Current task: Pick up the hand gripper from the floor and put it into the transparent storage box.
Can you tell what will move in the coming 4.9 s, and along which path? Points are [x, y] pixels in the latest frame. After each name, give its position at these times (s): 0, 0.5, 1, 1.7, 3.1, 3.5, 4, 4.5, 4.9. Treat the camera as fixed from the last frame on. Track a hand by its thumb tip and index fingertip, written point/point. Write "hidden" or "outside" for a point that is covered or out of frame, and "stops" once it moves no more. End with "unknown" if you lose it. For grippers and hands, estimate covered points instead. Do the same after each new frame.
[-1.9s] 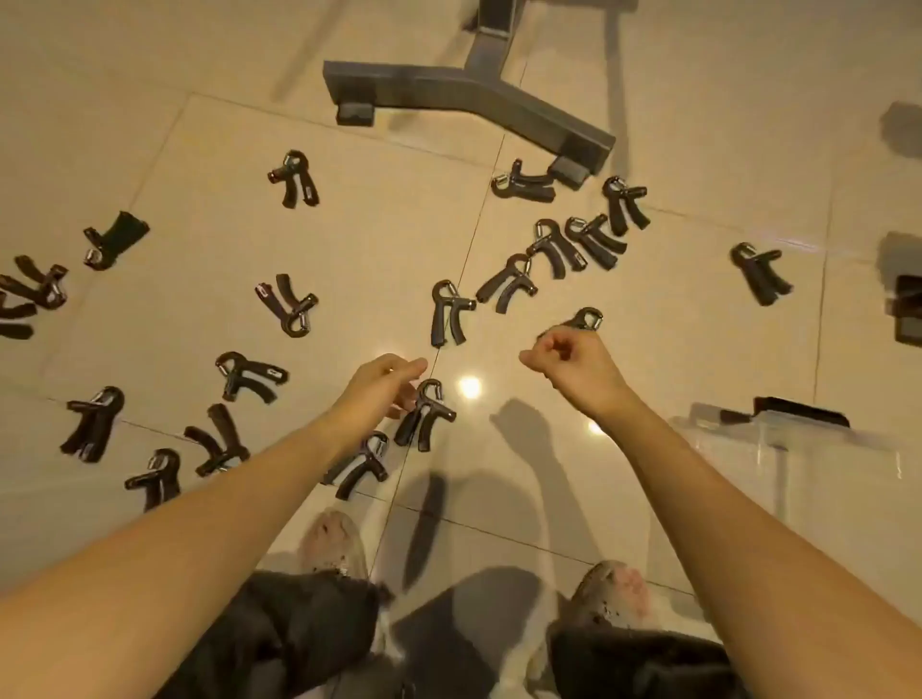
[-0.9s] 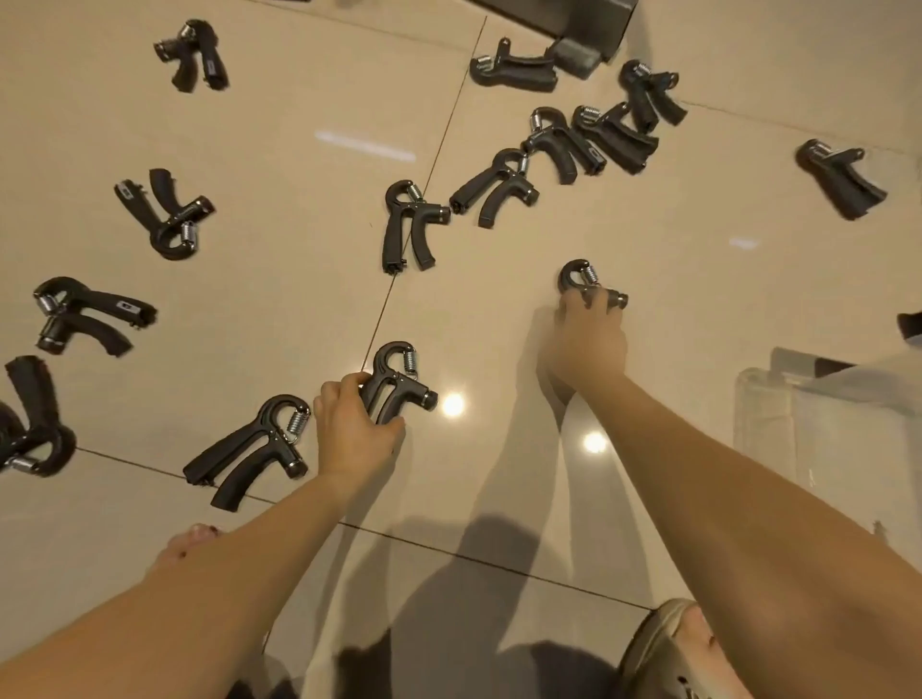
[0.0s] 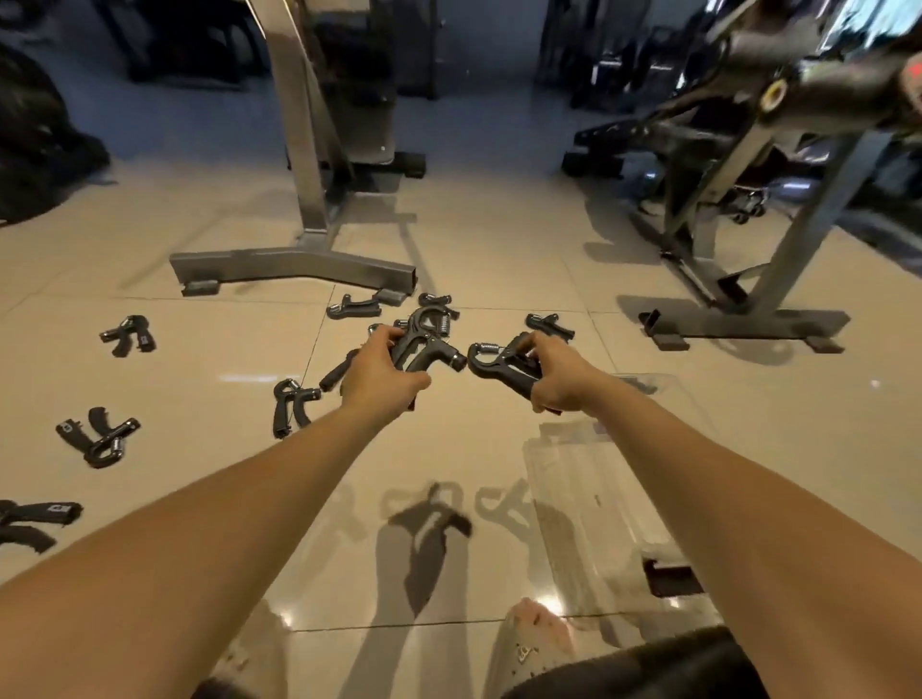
black hand gripper: [425, 343] [527, 327] [622, 358] [613, 365] [617, 358] [647, 350] [658, 376] [653, 385] [652, 389]
black hand gripper: [509, 366] [651, 379] [696, 459] [620, 474] [613, 442] stops
left hand: [430, 376]/[410, 336] [518, 363]/[509, 312] [608, 385]/[611, 347] [599, 386]/[605, 358] [608, 381]/[612, 353] [646, 358]/[635, 340] [644, 356]/[639, 357] [631, 371]/[626, 369] [623, 377]/[625, 371]
right hand: [534, 407]/[520, 354] [692, 419]/[655, 358] [736, 493]/[701, 451] [633, 496]/[622, 466] [641, 392]/[637, 400] [666, 358]/[661, 359] [682, 361]/[682, 362] [678, 406]/[656, 417] [669, 412]/[653, 422]

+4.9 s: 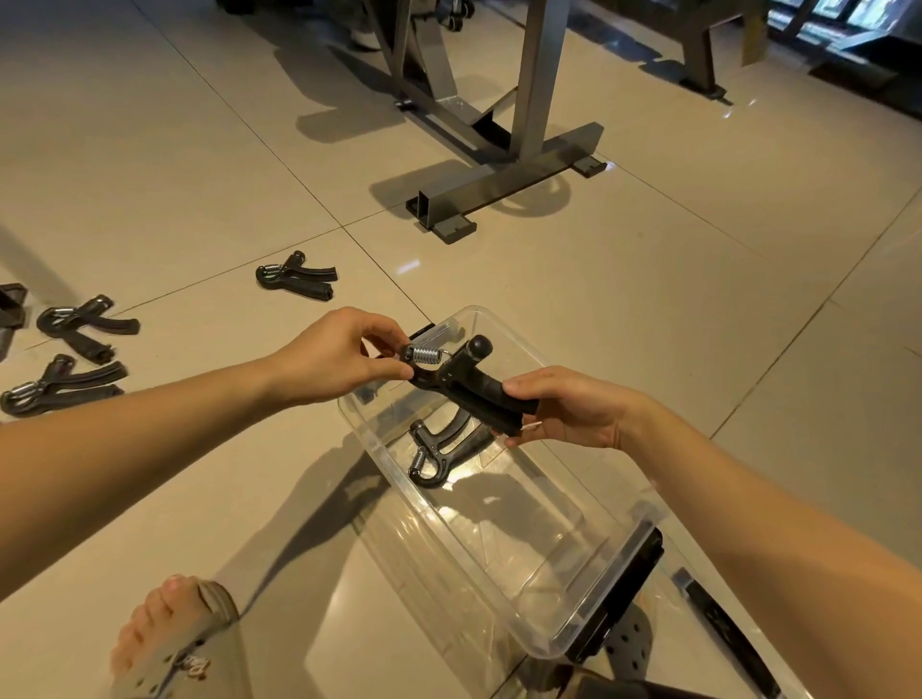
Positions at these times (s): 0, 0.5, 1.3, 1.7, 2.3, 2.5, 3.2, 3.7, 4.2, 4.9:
black hand gripper: [464, 380] [458, 466] [465, 491] [467, 481] stops
black hand gripper: [295, 275] [295, 275] [295, 275] [295, 275] [295, 275] [295, 275] [293, 278] [273, 296] [272, 254] [497, 465]
black hand gripper: [62, 389] [62, 389] [62, 389] [62, 389] [62, 389] [62, 389] [80, 380] [131, 369] [150, 304] [368, 413]
left hand: [415, 372]/[414, 357] [378, 377]/[385, 350] [391, 363]/[401, 340] [372, 344]/[377, 308] [25, 194]/[41, 151] [24, 308]/[20, 272] [142, 391]/[131, 354] [175, 377]/[156, 358] [210, 320]/[191, 275] [415, 448]/[404, 387]
right hand: [499, 393]/[484, 407] [486, 467]/[478, 441] [505, 482]/[487, 460] [477, 449]/[469, 421] [209, 249]/[226, 222] [217, 278]/[235, 259] [291, 300]/[309, 275] [283, 319]/[298, 296] [310, 287]/[306, 241] [538, 482]/[511, 444]

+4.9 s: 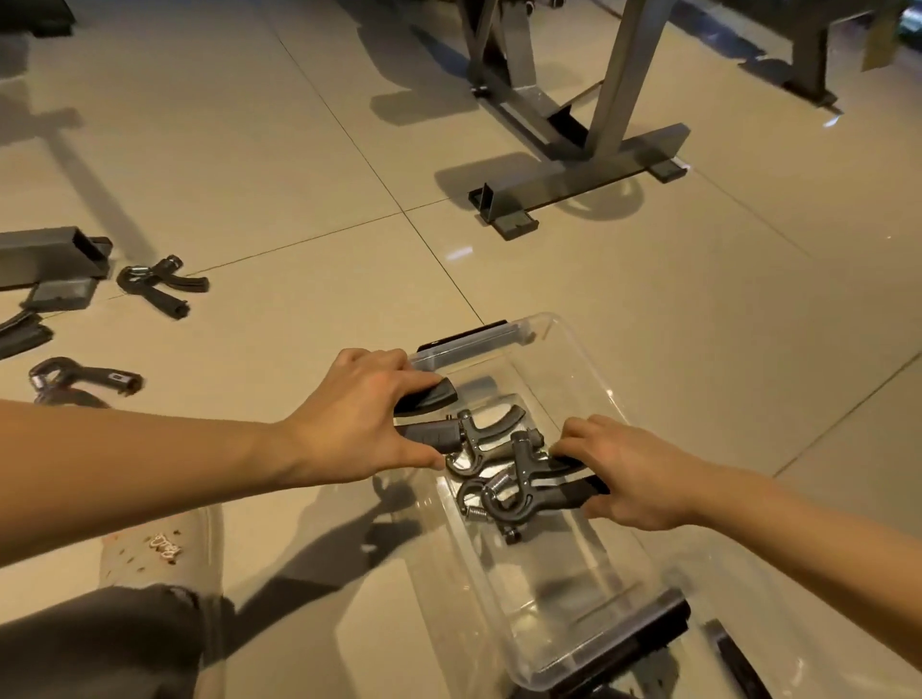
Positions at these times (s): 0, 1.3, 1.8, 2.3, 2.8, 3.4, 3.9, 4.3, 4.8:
black hand gripper: [533, 483] [540, 562] [543, 559] [543, 559] [543, 559] [543, 559] [543, 559] hidden hidden
black hand gripper: [411, 414] [436, 447] [449, 428] [436, 400] [487, 389] [513, 452] [534, 545] [530, 553] [550, 567]
left hand: [453, 457]/[449, 390] [469, 491]/[466, 412] [483, 479]/[481, 402] [480, 444]/[474, 367] [427, 403]/[424, 419] [472, 457]/[451, 458] [449, 500]/[413, 363] [452, 502]/[413, 363] [433, 497]/[409, 355]
right hand: [574, 508]/[550, 462] [558, 567]/[533, 531] [523, 396]/[503, 402] [470, 419]/[478, 403] [553, 412]/[557, 393] [534, 485]/[522, 423] [580, 565]/[556, 529] [571, 553]/[549, 534] [536, 509]/[526, 490]

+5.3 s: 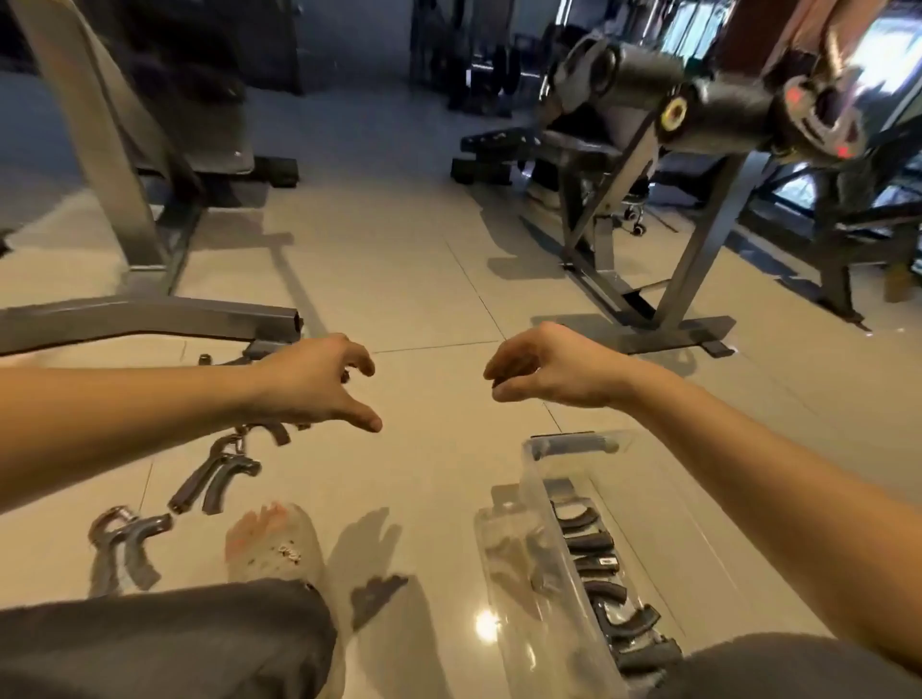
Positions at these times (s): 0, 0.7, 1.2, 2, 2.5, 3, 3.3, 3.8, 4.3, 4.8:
black hand gripper: [335, 356] [335, 356] [335, 356] [337, 358] [342, 359] [345, 330] [352, 314] [575, 404] [761, 582] [697, 533]
black hand gripper: [262, 432] [262, 432] [262, 432] [287, 396] [285, 407] [268, 376] [259, 341] [360, 395] [550, 503] [565, 486]
left hand: [387, 426]/[378, 375] [231, 374]/[233, 337] [272, 404]/[272, 374] [318, 395]/[280, 389] [296, 418]/[271, 403] [294, 382]/[251, 370] [280, 366]/[239, 337] [400, 466]/[340, 401] [624, 578]/[555, 518] [617, 533]/[568, 482]
right hand: [495, 393]/[486, 377] [320, 336]/[330, 324] [338, 354]/[348, 348] [343, 378]/[355, 359] [347, 385]/[362, 366] [354, 366]/[367, 332] [361, 353]/[373, 305] [588, 446]/[552, 350] [754, 603]/[702, 511] [702, 564]/[666, 498]

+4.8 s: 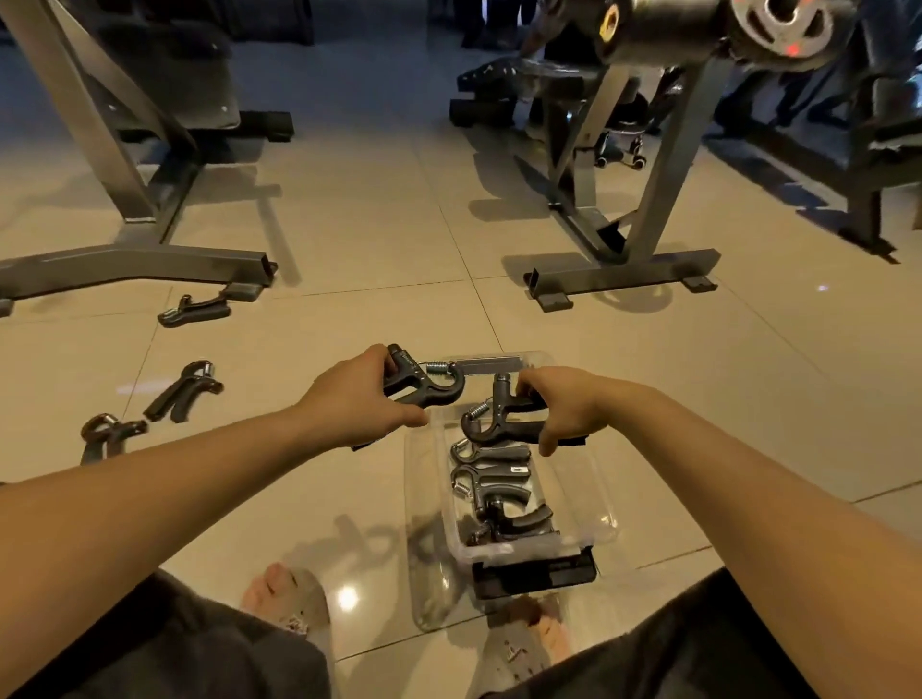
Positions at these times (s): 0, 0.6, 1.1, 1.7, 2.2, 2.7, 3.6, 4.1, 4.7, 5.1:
black hand gripper: [507, 417] [487, 432] [482, 445] [481, 426] stops
black hand gripper: [416, 383] [430, 354] [417, 361] [435, 337] [456, 326] [443, 352] [487, 394] [482, 479] [479, 480] [485, 474]
left hand: [430, 413]/[397, 373] [438, 385]/[413, 351] [422, 391]/[400, 362] [443, 370]/[419, 338] [450, 315]/[420, 316] [437, 303]/[441, 295] [454, 434]/[444, 380] [448, 461]/[440, 387] [448, 460]/[441, 387] [443, 426]/[416, 365]
right hand: [534, 451]/[520, 399] [509, 452]/[499, 411] [511, 456]/[491, 423] [485, 363]/[490, 357] [501, 298]/[493, 305] [453, 305]/[446, 308] [505, 410]/[501, 377] [502, 488]/[493, 456] [498, 486]/[492, 459] [460, 420]/[463, 392]

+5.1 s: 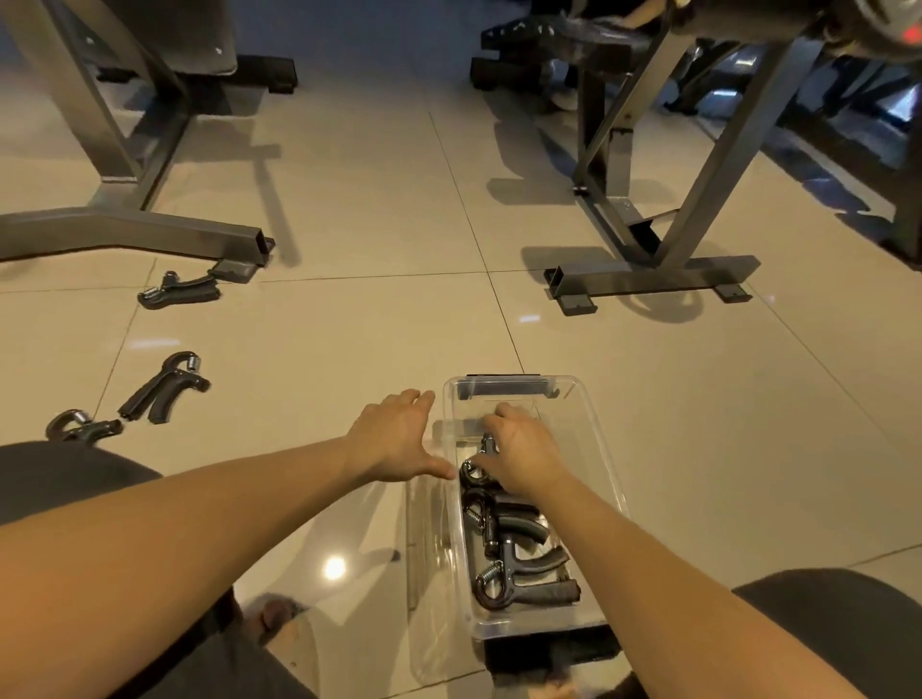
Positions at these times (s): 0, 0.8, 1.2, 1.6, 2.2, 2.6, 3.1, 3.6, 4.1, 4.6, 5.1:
black hand gripper: [166, 386] [166, 386] [166, 386] [172, 376] [155, 336] [159, 330] [202, 308] [283, 379] [409, 429] [432, 460] [421, 483]
black hand gripper: [179, 291] [179, 291] [179, 291] [179, 291] [169, 288] [202, 293] [277, 278] [391, 356] [514, 437] [546, 470] [523, 559]
left hand: [460, 473]/[430, 390] [6, 353]/outside [102, 363]/[80, 352] [180, 387]/[147, 373] [158, 347]/[140, 329] [166, 342]/[143, 324] [206, 324]/[185, 299] [276, 403]/[268, 363] [398, 465]/[401, 401] [425, 488]/[425, 439] [432, 511]/[419, 472]
right hand: [476, 454]/[481, 420] [217, 344]/[244, 309] [174, 320]/[191, 299] [193, 325]/[204, 311] [190, 300]/[190, 283] [217, 311]/[225, 290] [298, 305]/[307, 281] [417, 394]/[421, 346] [529, 479]/[533, 415] [560, 509]/[567, 455] [550, 593]/[539, 536]

